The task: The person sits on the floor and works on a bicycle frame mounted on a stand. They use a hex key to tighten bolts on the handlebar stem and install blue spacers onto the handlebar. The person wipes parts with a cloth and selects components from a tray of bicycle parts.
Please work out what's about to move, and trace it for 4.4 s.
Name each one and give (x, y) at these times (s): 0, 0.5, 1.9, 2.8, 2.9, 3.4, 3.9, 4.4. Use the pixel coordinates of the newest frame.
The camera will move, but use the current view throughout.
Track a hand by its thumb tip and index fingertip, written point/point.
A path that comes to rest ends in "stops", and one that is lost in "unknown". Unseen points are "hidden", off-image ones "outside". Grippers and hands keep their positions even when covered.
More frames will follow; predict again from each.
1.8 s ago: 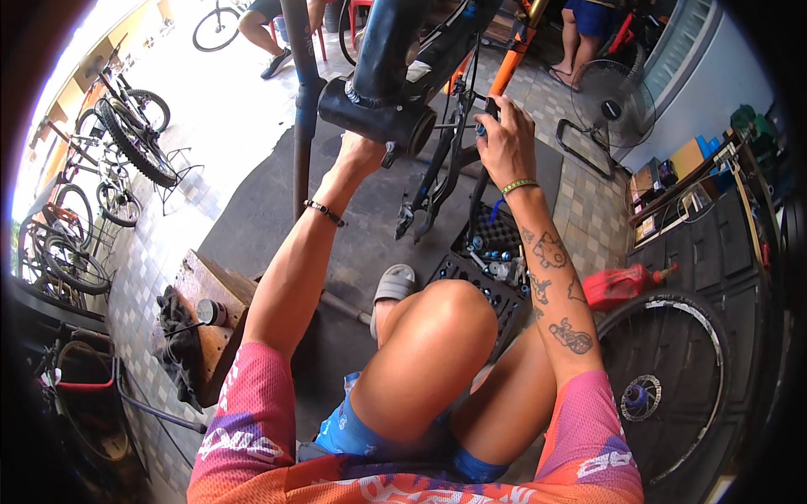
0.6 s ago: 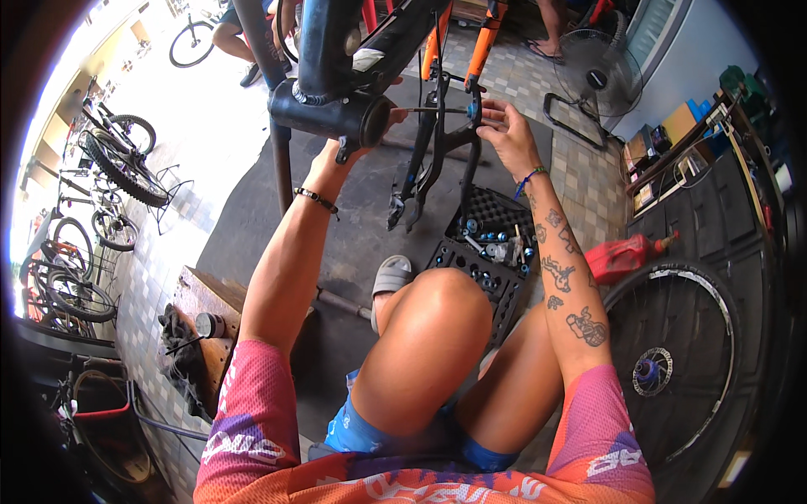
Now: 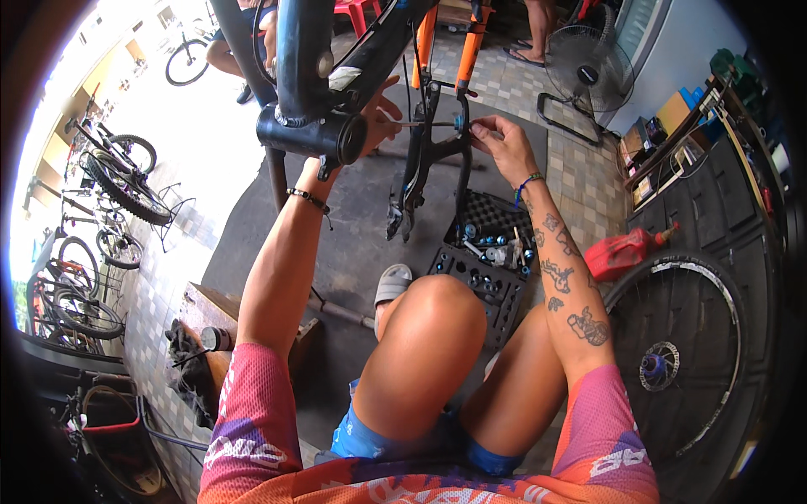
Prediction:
long threaded steel rod: (435, 123) (442, 124) (522, 140) (525, 176) (529, 176) (541, 175) (542, 186) (535, 192)
left hand: (397, 126)/(396, 81) (392, 132)/(396, 125) (467, 140)/(459, 140) (456, 158)/(447, 157) (462, 159)/(452, 155) (464, 161)/(459, 157) (470, 160)/(469, 157) (464, 156)/(460, 155)
right hand: (473, 123)/(470, 124) (497, 112)/(491, 122) (542, 132)/(530, 132) (479, 146)/(465, 146) (482, 146)/(469, 146) (497, 143)/(481, 146) (510, 153)/(491, 153) (491, 157)/(498, 151)

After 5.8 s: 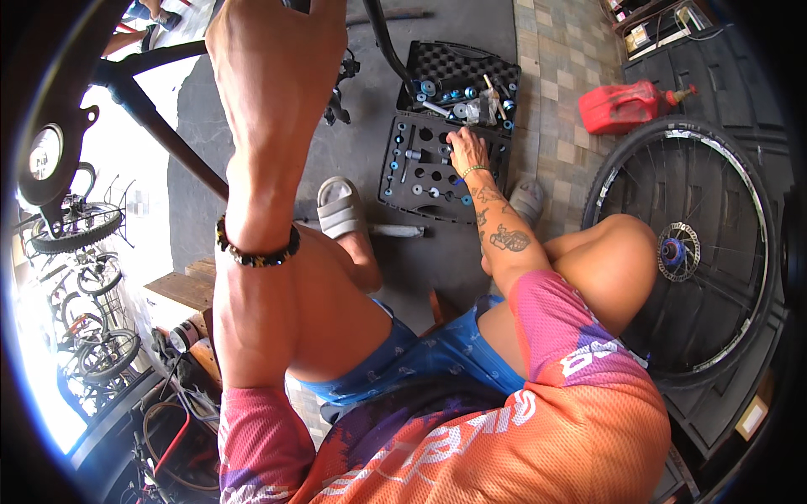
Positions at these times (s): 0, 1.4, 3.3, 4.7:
dark grey cloth: (183, 369) hidden (95, 416) (348, 125)
left hand: outside (537, 40)/(536, 29) (66, 394)/(70, 380) (391, 116)/(428, 103)

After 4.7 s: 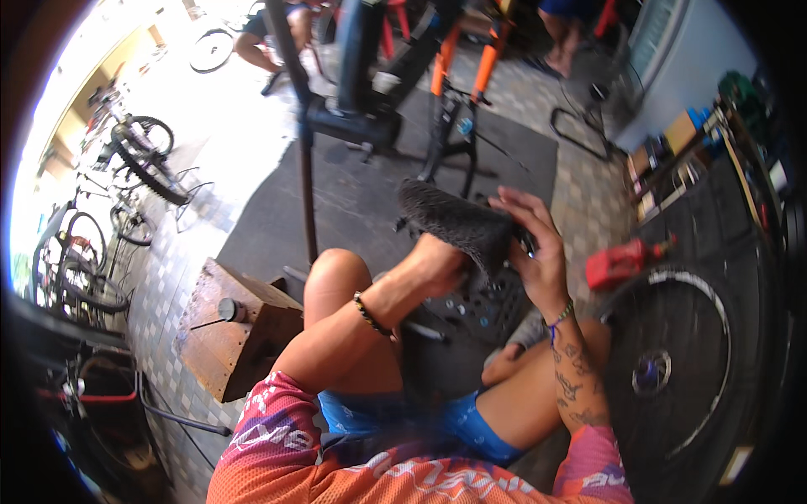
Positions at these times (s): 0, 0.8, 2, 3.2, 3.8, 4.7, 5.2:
dark grey cloth: (460, 224) (462, 217) (472, 216) (482, 215) (478, 226) (472, 306) (469, 334)
silver bearing ring: hidden hidden (504, 212) (510, 218) (502, 230) (491, 246) hidden
left hand: (487, 224)/(500, 225) (477, 231)/(478, 220) (472, 233)/(481, 217) (481, 223)/(493, 220) (460, 224)/(469, 216) unknown
right hand: (494, 242)/(501, 198) (486, 256)/(481, 244) (503, 237)/(505, 198) (502, 249)/(514, 201) (487, 262)/(497, 201) (492, 249)/(490, 238) (576, 210)/(561, 216)

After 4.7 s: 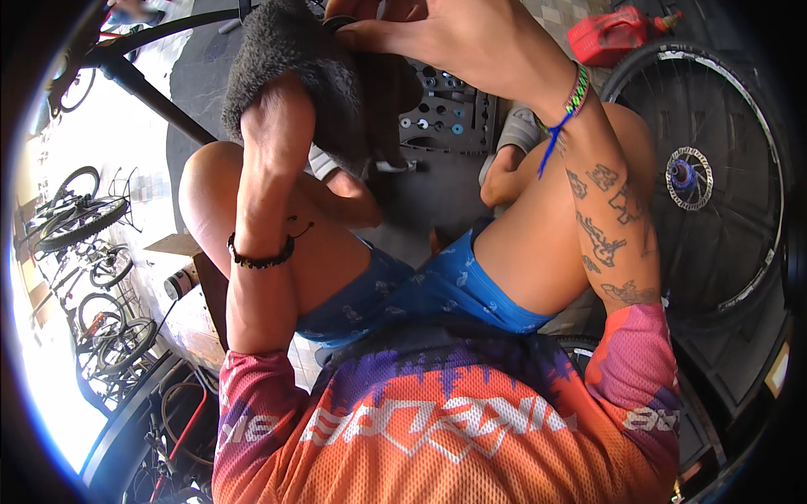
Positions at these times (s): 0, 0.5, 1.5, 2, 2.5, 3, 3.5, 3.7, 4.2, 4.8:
dark grey cloth: (372, 133) (405, 169) (415, 180) (429, 186) stops
silver bearing ring: (340, 25) hidden hidden hidden hidden hidden hidden hidden hidden outside
threaded press tool with brass T-handle: hidden (468, 31) (468, 31) (468, 31) (468, 31) (468, 31) (468, 31) (468, 31) (468, 31) (458, 10)
right hand: (338, 27)/(338, 14) outside outside unknown

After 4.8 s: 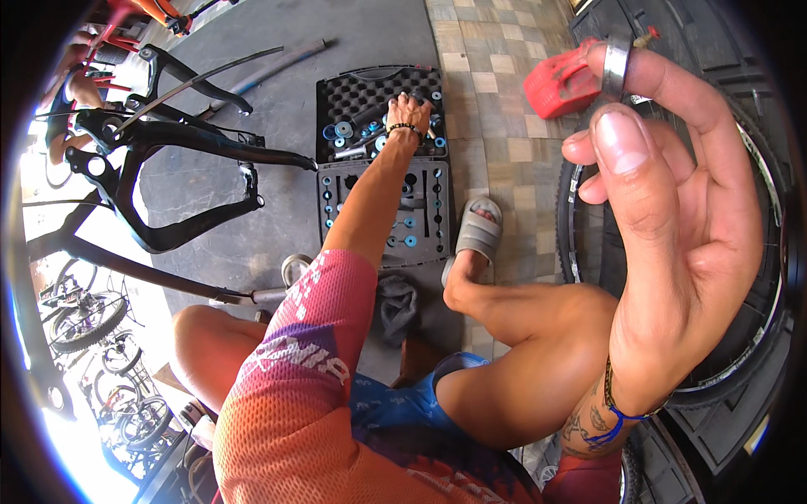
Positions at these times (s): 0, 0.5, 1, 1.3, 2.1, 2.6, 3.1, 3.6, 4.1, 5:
silver bearing ring: (615, 68) (628, 63) hidden hidden hidden hidden hidden (288, 168) (289, 107) (250, 115)
threaded press tool with brass T-handle: (391, 99) (379, 81) (332, 140) (357, 260) (361, 280) (367, 279) (360, 249) (347, 235) stops
blue round spacer: (390, 240) (390, 240) (390, 240) (390, 240) (390, 240) (377, 230) (370, 185) (355, 182) (363, 162) (425, 139)
left hand: (423, 113)/(423, 108) (400, 96)/(405, 82) (343, 147)/(335, 149) (340, 258)/(348, 263) (348, 282)/(350, 284) (348, 287)/(362, 290) (340, 253)/(357, 261) (316, 234)/(338, 254) (319, 234)/(338, 252) (378, 267)/(349, 262)
right hand: (578, 182)/(574, 144) (624, 139)/(617, 108) (612, 99)/(596, 67) (461, 111)/(493, 62) (377, 164)/(437, 67) (379, 185)/(429, 80) (392, 132)/(421, 73) (340, 260)/(306, 167) (328, 242)/(310, 112) (330, 331)/(305, 70)

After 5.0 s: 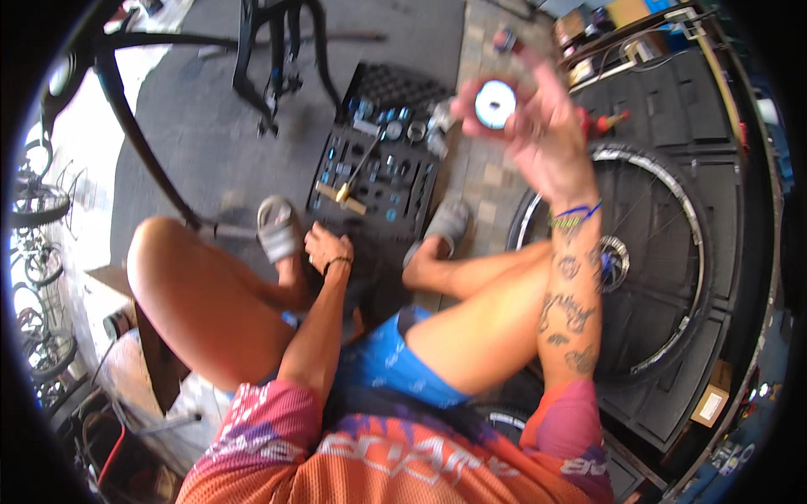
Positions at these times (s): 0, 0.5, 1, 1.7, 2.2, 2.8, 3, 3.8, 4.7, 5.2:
dark grey cloth: (357, 267) (337, 228) (325, 234) (315, 217) (308, 230) (326, 192) (322, 197) (298, 183) (275, 193) (269, 187)
silver bearing ring: (506, 40) (431, 128) hidden hidden hidden hidden hidden hidden hidden hidden
blue round spacer: (494, 105) (393, 159) (387, 214) hidden hidden (388, 122) (361, 134) (357, 118) (327, 119) (345, 109)
left hand: (345, 236)/(318, 225) (329, 204)/(318, 207) (313, 204)/(302, 204) (304, 199)/(303, 201) (327, 160)/(309, 162) (342, 141)/(349, 145) (351, 150)/(343, 151) (323, 127)/(333, 130) (302, 135)/(312, 123) (305, 122)/(316, 127)
right hand: (513, 118)/(497, 40) (385, 163)/(418, 134) (385, 217)/(399, 204) (384, 224)/(384, 214) (380, 231)/(386, 217) (386, 130)/(395, 117) (369, 147)/(374, 128) (355, 131)/(360, 112) (317, 134)/(319, 106) (332, 127)/(344, 98)

